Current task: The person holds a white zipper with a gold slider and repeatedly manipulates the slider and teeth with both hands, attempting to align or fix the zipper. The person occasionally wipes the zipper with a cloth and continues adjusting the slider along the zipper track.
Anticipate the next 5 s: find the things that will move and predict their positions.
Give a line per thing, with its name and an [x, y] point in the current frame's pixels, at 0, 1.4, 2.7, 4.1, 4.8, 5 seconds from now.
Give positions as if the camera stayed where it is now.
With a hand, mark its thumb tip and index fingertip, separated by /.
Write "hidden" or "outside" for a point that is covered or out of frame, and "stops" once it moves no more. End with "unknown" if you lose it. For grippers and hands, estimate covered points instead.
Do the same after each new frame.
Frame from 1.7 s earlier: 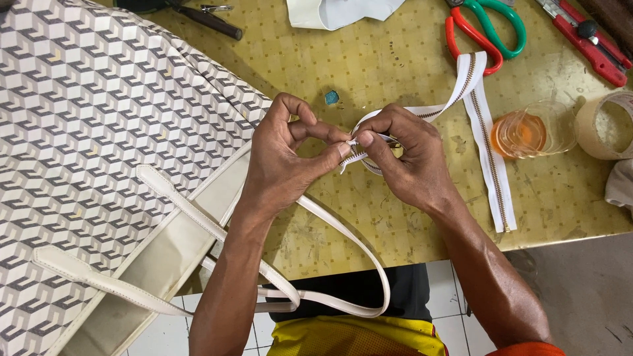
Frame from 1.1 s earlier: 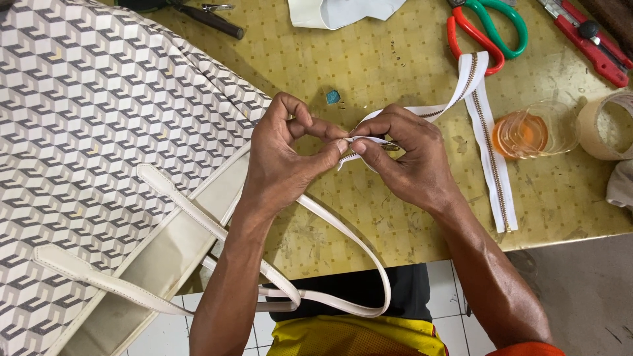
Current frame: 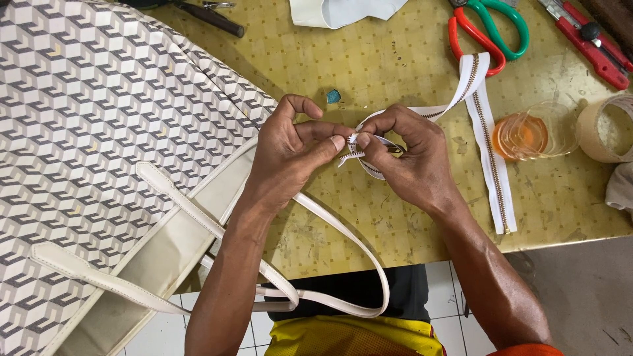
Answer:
white zipper with gold slider: [354, 147] [365, 142] [356, 130] [351, 147] [351, 155] [352, 149]
left hand: [343, 144]/[321, 116] [347, 131]/[328, 92] [350, 137]/[346, 115] [344, 156]/[344, 120] [344, 164]/[341, 129] [346, 160]/[339, 125]
right hand: [360, 134]/[363, 137] [374, 123]/[374, 127] [356, 139]/[367, 130] [360, 132]/[355, 133] [362, 137]/[353, 147] [370, 127]/[358, 133]

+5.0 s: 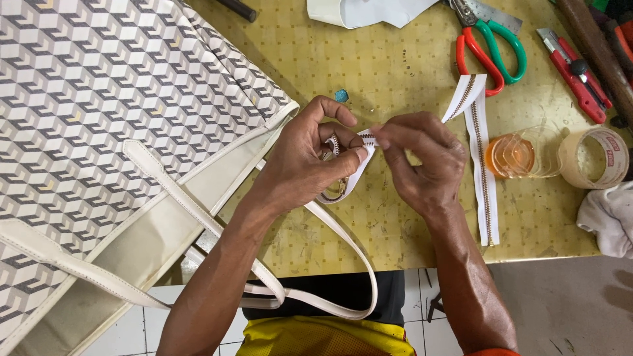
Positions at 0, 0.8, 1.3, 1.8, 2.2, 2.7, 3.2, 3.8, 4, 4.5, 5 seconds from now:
white zipper with gold slider: [367, 151] [368, 152] [366, 154] [370, 162] [372, 156] [366, 145] [361, 141] [361, 142] [362, 144] [367, 159] [365, 167]
left hand: [360, 161]/[357, 126] [361, 139]/[341, 93] [365, 142]/[348, 102] [369, 149]/[355, 110] [367, 145]/[354, 109] [357, 131]/[340, 89] [351, 127]/[333, 84] [348, 126]/[329, 85] [349, 127]/[332, 86] [368, 144]/[351, 100] [366, 145]/[354, 104]
right hand: [384, 132]/[373, 136] [373, 141]/[373, 139] [380, 132]/[390, 118] [381, 128]/[377, 127] [386, 130]/[387, 128] [424, 111]/[412, 105] [400, 124]/[395, 110] [379, 136]/[392, 110] [377, 137]/[390, 111] [379, 130]/[379, 126] [376, 130]/[375, 129]

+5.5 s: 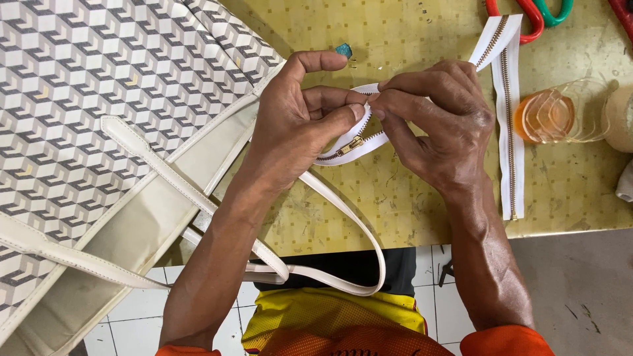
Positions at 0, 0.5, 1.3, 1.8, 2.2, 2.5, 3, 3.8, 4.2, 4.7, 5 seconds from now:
white zipper with gold slider: [356, 144] [354, 142] [370, 133] [368, 134] [376, 132] [382, 126] [371, 119] [384, 126] [390, 126] [368, 129] [367, 132]
left hand: [361, 108]/[348, 64] [359, 106]/[346, 60] [364, 109]/[347, 67] [368, 110]/[353, 70] [373, 112]/[357, 73] [377, 115]/[363, 76] [355, 90]/[332, 63] [378, 106]/[349, 90] [381, 108]/[354, 82] [357, 95]/[329, 81] [355, 99]/[326, 84]
right hand: [379, 93]/[379, 105] [385, 92]/[370, 98] [398, 94]/[385, 87] [388, 99]/[384, 96] [382, 102]/[384, 104] [384, 101]/[385, 101] [386, 107]/[386, 78] [396, 94]/[390, 94] [433, 70]/[395, 81] [374, 102]/[374, 104] [371, 104]/[371, 104]

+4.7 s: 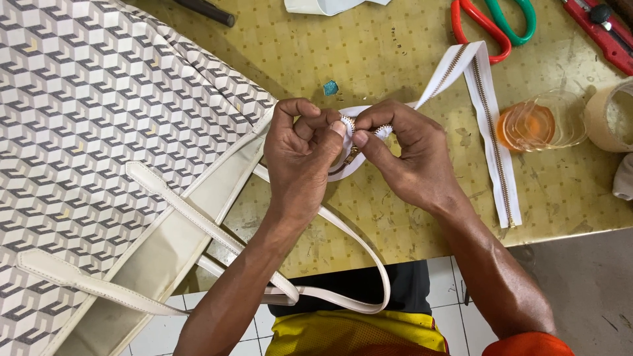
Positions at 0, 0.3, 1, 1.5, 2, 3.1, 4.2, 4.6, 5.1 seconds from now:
white zipper with gold slider: [353, 155] [353, 158] [355, 150] [344, 136] [351, 135] [369, 142] [362, 162] [357, 125] [317, 127]
left hand: [339, 127]/[315, 118] [340, 131]/[312, 121] [343, 125]/[318, 104] [314, 109]/[292, 98] [334, 120]/[304, 103] [358, 135]/[322, 107] [356, 145]/[326, 100] [346, 151]/[328, 154] [342, 124]/[354, 113]
right hand: [355, 131]/[356, 133] [354, 134]/[354, 134] [359, 133]/[356, 129] [385, 112]/[367, 108] [374, 112]/[366, 113] [387, 117]/[373, 94] [376, 129]/[368, 131] [385, 109]/[379, 107] [372, 128]/[371, 125]

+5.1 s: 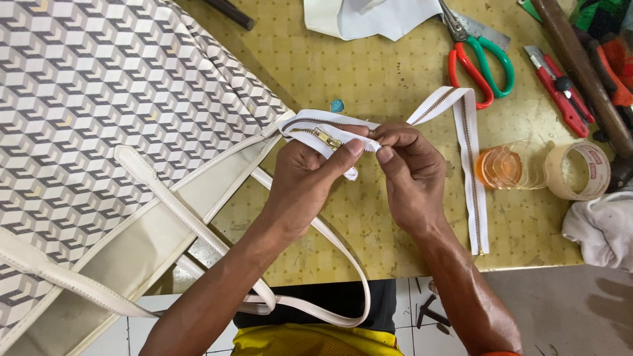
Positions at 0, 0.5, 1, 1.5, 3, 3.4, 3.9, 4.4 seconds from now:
left hand: [359, 142]/[369, 133] [356, 147]/[361, 133] [354, 153]/[355, 136] [351, 154]/[354, 137] [342, 149]/[342, 123] [344, 153]/[346, 131] [351, 167]/[347, 154] [348, 174]/[349, 156]
right hand: [381, 149]/[380, 146] [379, 150]/[382, 143] [364, 166]/[364, 156] [360, 169]/[360, 160] [364, 167]/[370, 153] [354, 169]/[355, 166] [364, 166]/[362, 168] [358, 168]/[356, 170]

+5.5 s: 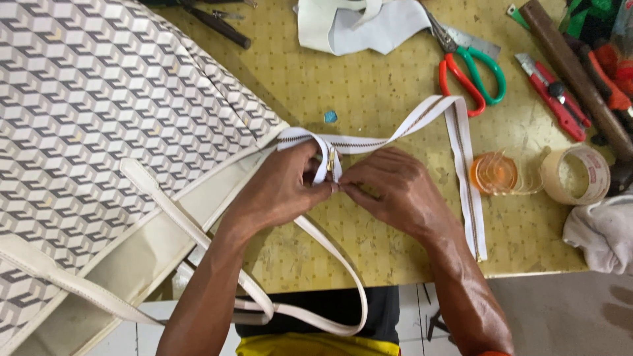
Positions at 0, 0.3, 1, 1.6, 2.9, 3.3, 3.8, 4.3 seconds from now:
white zipper with gold slider: [331, 160] [330, 159] [327, 149] [323, 145] [335, 159] [339, 151] [327, 144] [330, 141]
left hand: [339, 184]/[338, 164] [339, 185]/[339, 165] [340, 182]/[341, 158] [338, 178]/[341, 150] [348, 189]/[346, 163] [350, 182]/[352, 145] [344, 173]/[349, 163] [342, 167]/[332, 168]
right hand: [343, 182]/[339, 180] [350, 181]/[355, 158] [346, 175]/[359, 168] [355, 166]/[347, 166] [346, 186]/[350, 179] [351, 177]/[354, 176] [364, 165]/[347, 163] [351, 167]/[344, 157]

